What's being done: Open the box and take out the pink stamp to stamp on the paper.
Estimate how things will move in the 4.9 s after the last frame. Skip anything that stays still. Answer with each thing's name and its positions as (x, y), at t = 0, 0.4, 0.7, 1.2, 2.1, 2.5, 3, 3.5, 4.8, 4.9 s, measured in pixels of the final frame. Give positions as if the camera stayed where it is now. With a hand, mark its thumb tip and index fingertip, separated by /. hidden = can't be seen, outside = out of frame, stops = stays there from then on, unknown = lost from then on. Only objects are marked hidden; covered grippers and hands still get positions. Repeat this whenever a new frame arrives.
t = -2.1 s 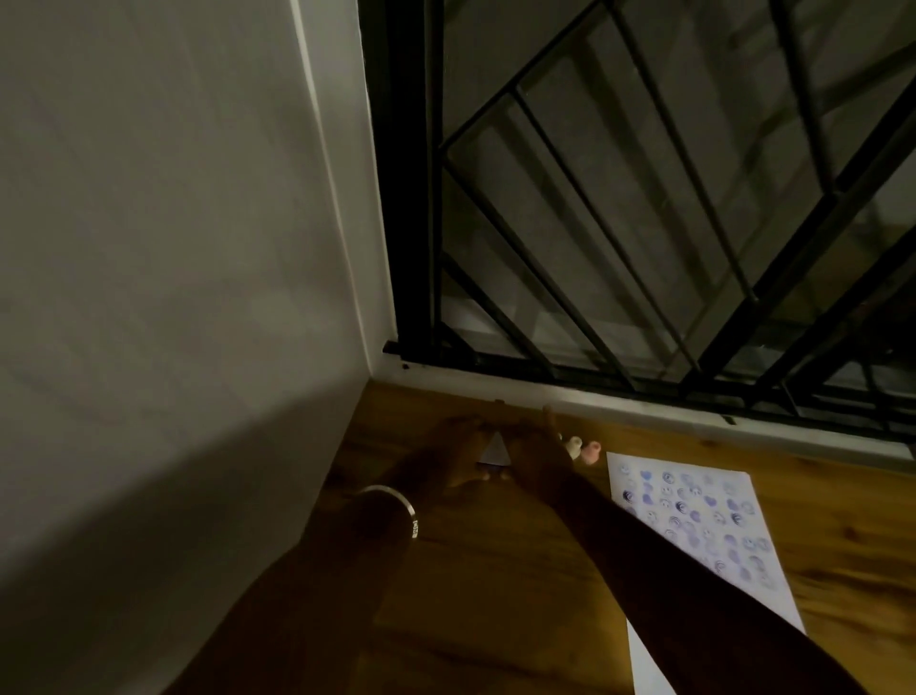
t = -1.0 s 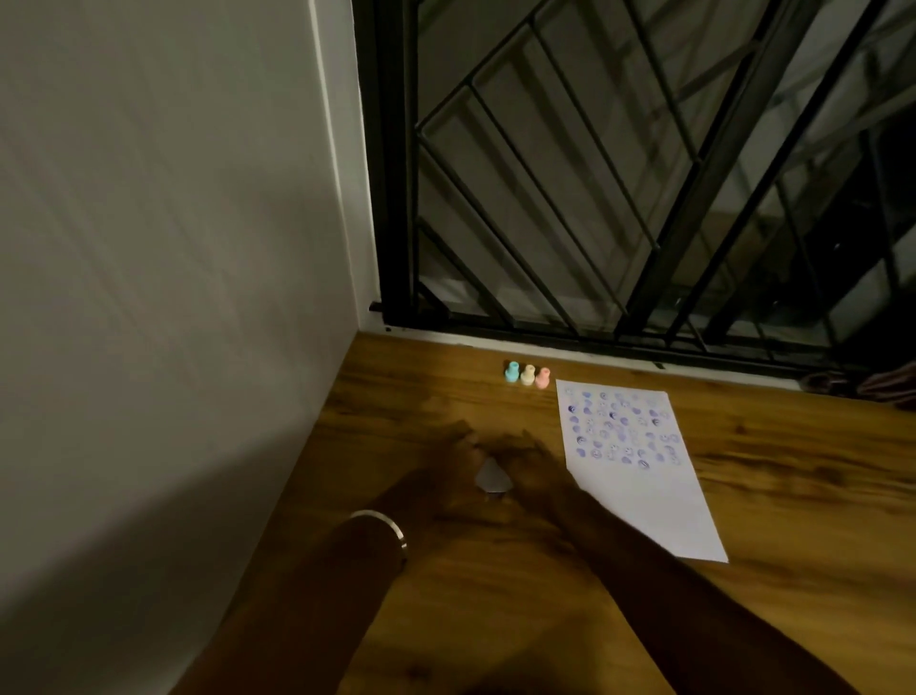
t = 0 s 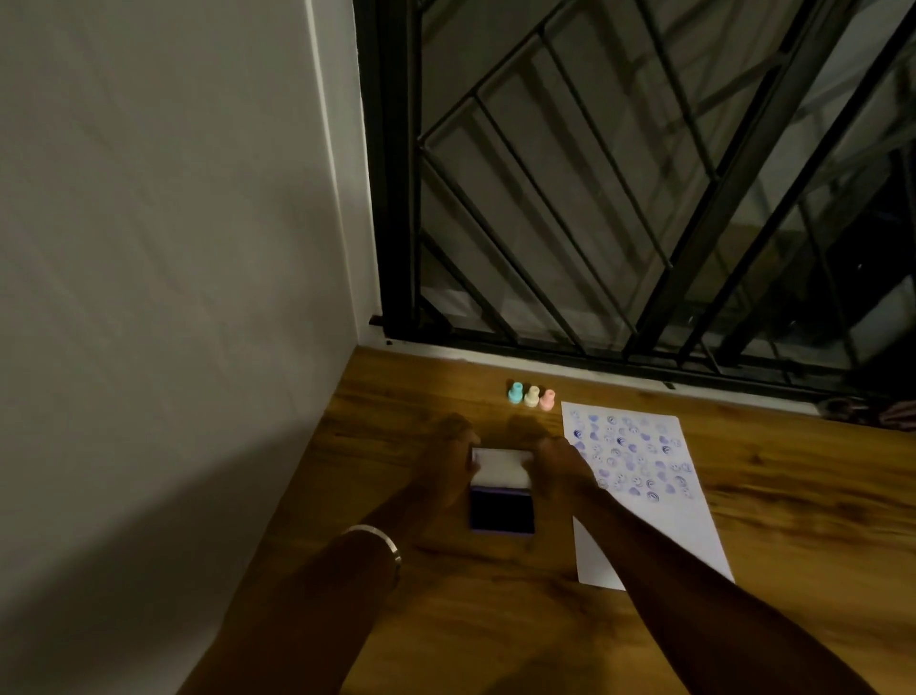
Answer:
pink stamp: (547, 400) (547, 400) (547, 400) (547, 400) (530, 433) (508, 457) (507, 507) (502, 516) (685, 499) (685, 499)
left hand: (481, 454)/(477, 440) (479, 460)/(476, 454) (479, 451)/(478, 446) (514, 429)/(516, 419) (532, 447)/(530, 431) (511, 473)/(498, 469) (463, 457)/(461, 465) (473, 474)/(471, 477) (655, 532)/(643, 491) (668, 551)/(656, 496)
right hand: (525, 458)/(527, 453) (527, 466)/(526, 453) (537, 451)/(537, 453) (555, 405)/(555, 393) (525, 441)/(526, 442) (494, 465)/(498, 473) (501, 511)/(505, 505) (503, 508)/(499, 489) (685, 495)/(683, 502) (685, 492)/(684, 500)

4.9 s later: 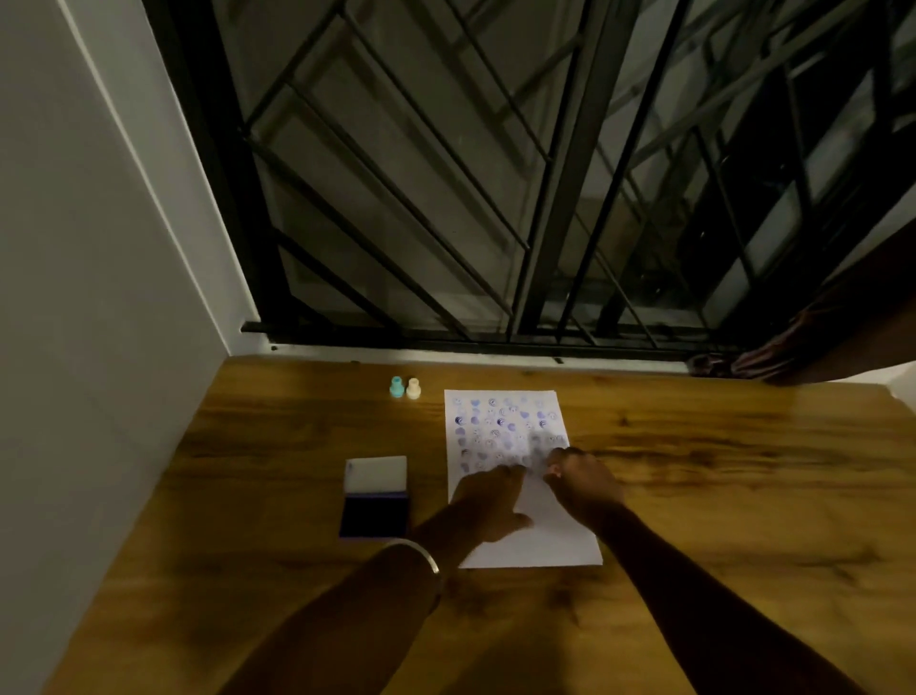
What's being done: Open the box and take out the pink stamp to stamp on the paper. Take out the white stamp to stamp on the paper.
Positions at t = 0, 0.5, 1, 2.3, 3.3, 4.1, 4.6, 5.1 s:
pink stamp: (552, 469) (545, 466) (544, 467) (432, 471) (432, 439) (431, 388) stops
left hand: (532, 522)/(524, 471) (536, 536)/(529, 472) (534, 537)/(525, 476) (423, 436)/(438, 455) (396, 423)/(404, 436) (384, 389)/(389, 398) (380, 392)/(384, 401) (404, 404)/(397, 396)
right hand: (548, 463)/(550, 471) (537, 466)/(540, 462) (533, 465)/(541, 461) (428, 470)/(424, 473) (430, 440)/(425, 437) (429, 388)/(428, 387) (409, 384)/(417, 377) (405, 400)/(410, 388)

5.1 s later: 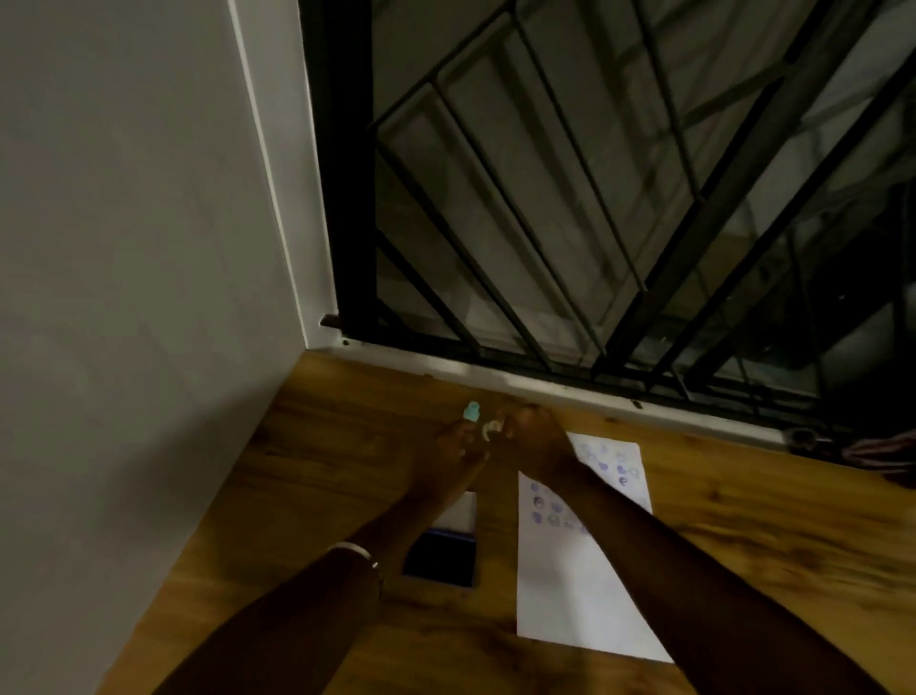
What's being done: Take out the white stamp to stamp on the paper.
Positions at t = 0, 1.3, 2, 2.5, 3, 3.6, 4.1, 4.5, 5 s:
white stamp: (491, 428) (459, 520) (447, 550) (459, 545) (610, 539) (650, 538) (646, 536) (646, 536) (640, 531)
white stamp cap: hidden (393, 507) (400, 519) (410, 511) (501, 519) (537, 518) (538, 521) (542, 528) (525, 526)
left hand: (488, 442)/(479, 430) (409, 501)/(405, 504) (414, 517)/(408, 516) (424, 511)/(417, 507) (515, 518)/(506, 516) (549, 520)/(545, 509) (552, 523)/(545, 514) (557, 526)/(553, 523) (542, 534)/(539, 525)
right hand: (490, 439)/(495, 425) (452, 527)/(451, 523) (447, 543)/(454, 541) (462, 542)/(463, 544) (610, 532)/(610, 530) (649, 526)/(651, 530) (650, 526)/(651, 516) (643, 534)/(645, 525) (637, 529)/(640, 527)

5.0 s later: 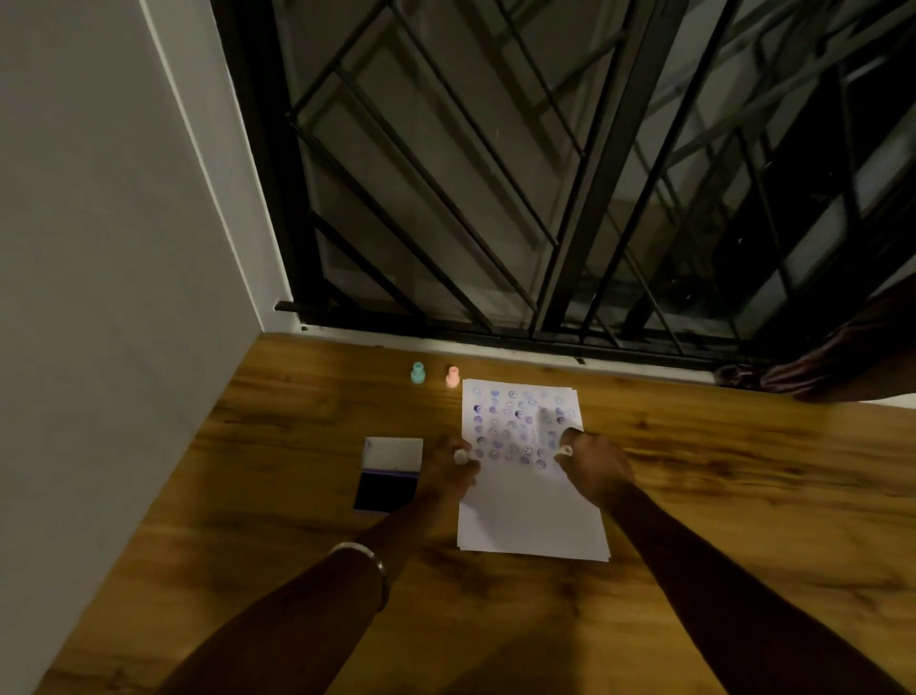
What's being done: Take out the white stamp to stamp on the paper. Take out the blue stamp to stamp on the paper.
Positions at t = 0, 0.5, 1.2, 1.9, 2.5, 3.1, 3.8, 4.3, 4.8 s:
white stamp: (564, 451) (452, 449) (418, 446) (429, 384) (435, 373) stops
blue stamp: (418, 373) (418, 373) (418, 373) (418, 373) (418, 373) (398, 380) (401, 443) (391, 488) (390, 489)
blue stamp cap: hidden hidden hidden hidden hidden hidden (364, 430) (338, 454) (335, 457)
left hand: (476, 461)/(473, 453) (442, 432)/(460, 445) (405, 415)/(412, 434) (390, 384)/(391, 389) (425, 378)/(411, 363) (411, 381)/(404, 375) (376, 438)/(370, 436) (348, 452)/(343, 452) (345, 452)/(341, 449)
right hand: (560, 449)/(565, 449) (448, 448)/(447, 454) (414, 446)/(410, 440) (424, 386)/(426, 377) (435, 380)/(433, 342) (405, 366)/(413, 368) (393, 454)/(396, 439) (389, 490)/(392, 479) (385, 490)/(387, 474)

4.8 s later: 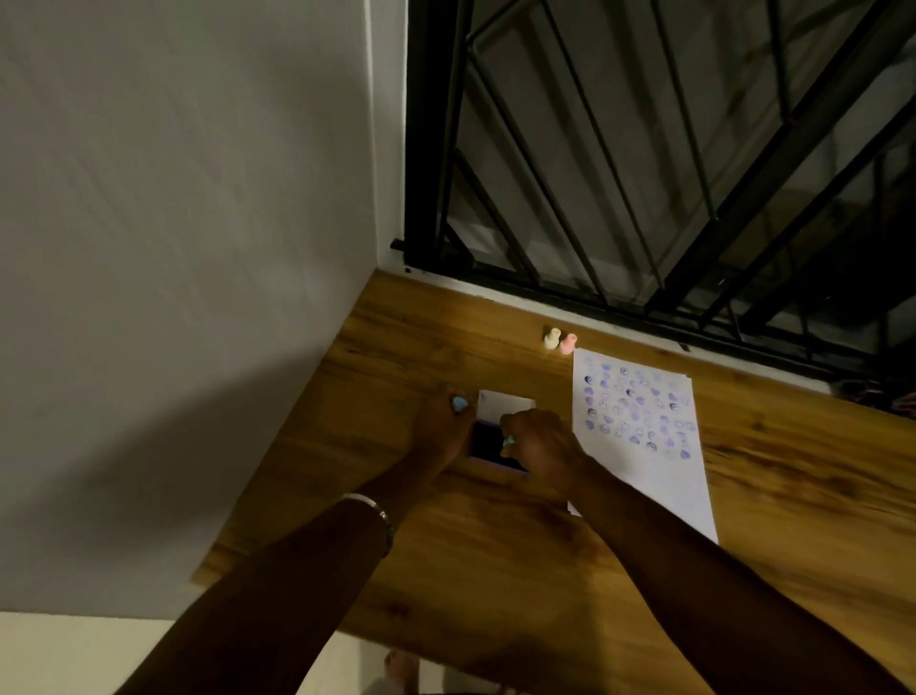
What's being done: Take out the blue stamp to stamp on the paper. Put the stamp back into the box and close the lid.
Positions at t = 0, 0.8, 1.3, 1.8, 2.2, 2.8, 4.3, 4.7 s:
blue stamp: (508, 444) (617, 441) (591, 431) (588, 432) (594, 430) (566, 419) (524, 332) (526, 338)
blue stamp cap: (459, 404) (539, 409) (547, 403) (561, 397) (546, 405) hidden hidden hidden
left hand: (471, 401)/(463, 397) (553, 408)/(542, 400) (562, 401)/(550, 396) (574, 397)/(566, 393) (562, 412)/(553, 398) (561, 413)/(560, 416) (479, 350)/(479, 357) (482, 359)/(481, 365)
right hand: (506, 445)/(507, 430) (601, 444)/(609, 435) (581, 439)/(587, 430) (578, 436)/(583, 428) (582, 435)/(589, 424) (573, 422)/(562, 408) (528, 333)/(522, 320) (533, 336)/(526, 331)

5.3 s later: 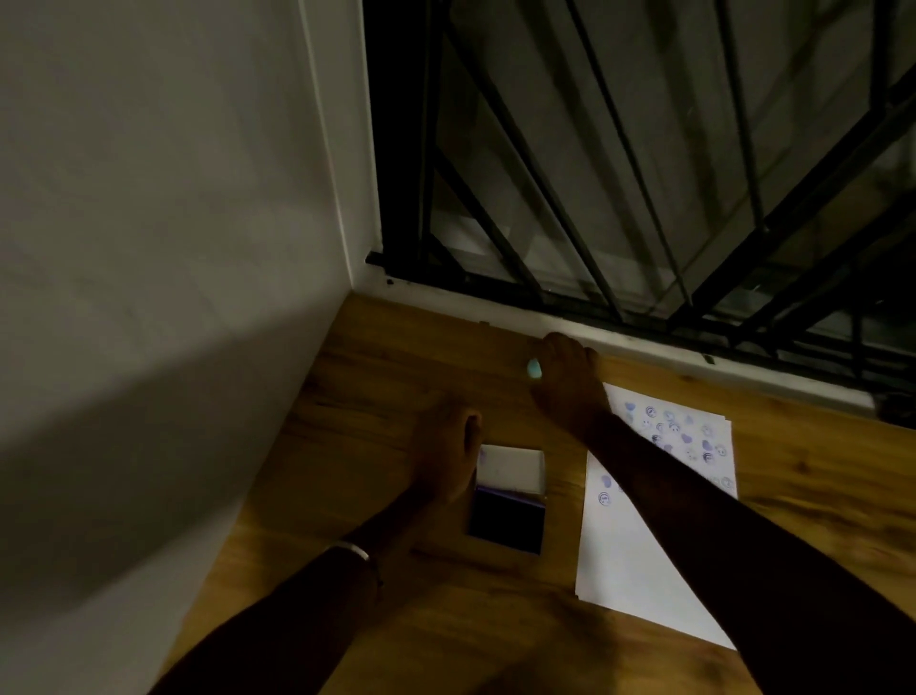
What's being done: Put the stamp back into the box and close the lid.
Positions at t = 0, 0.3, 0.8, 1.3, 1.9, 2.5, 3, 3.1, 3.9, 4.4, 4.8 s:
ink pad box with hinged lid: (508, 496) (508, 496) (510, 508) (514, 523) (511, 544) (511, 550) (510, 541) (510, 538) (508, 534) (504, 497) (496, 410)
left hand: (474, 416)/(475, 417) (472, 430)/(469, 408) (484, 468)/(480, 461) (484, 482)/(485, 465) (467, 517)/(484, 503) (502, 561)/(501, 485) (501, 548)/(502, 481) (499, 546)/(500, 480) (493, 540)/(496, 483) (478, 558)/(482, 494) (482, 424)/(488, 374)
right hand: (538, 382)/(539, 344) (554, 414)/(561, 390) (532, 481)/(544, 483) (557, 499)/(552, 486) (546, 541)/(539, 530) (503, 569)/(522, 499) (515, 552)/(526, 500) (517, 552)/(528, 502) (512, 550)/(524, 497) (515, 515)/(520, 462) (511, 433)/(514, 389)

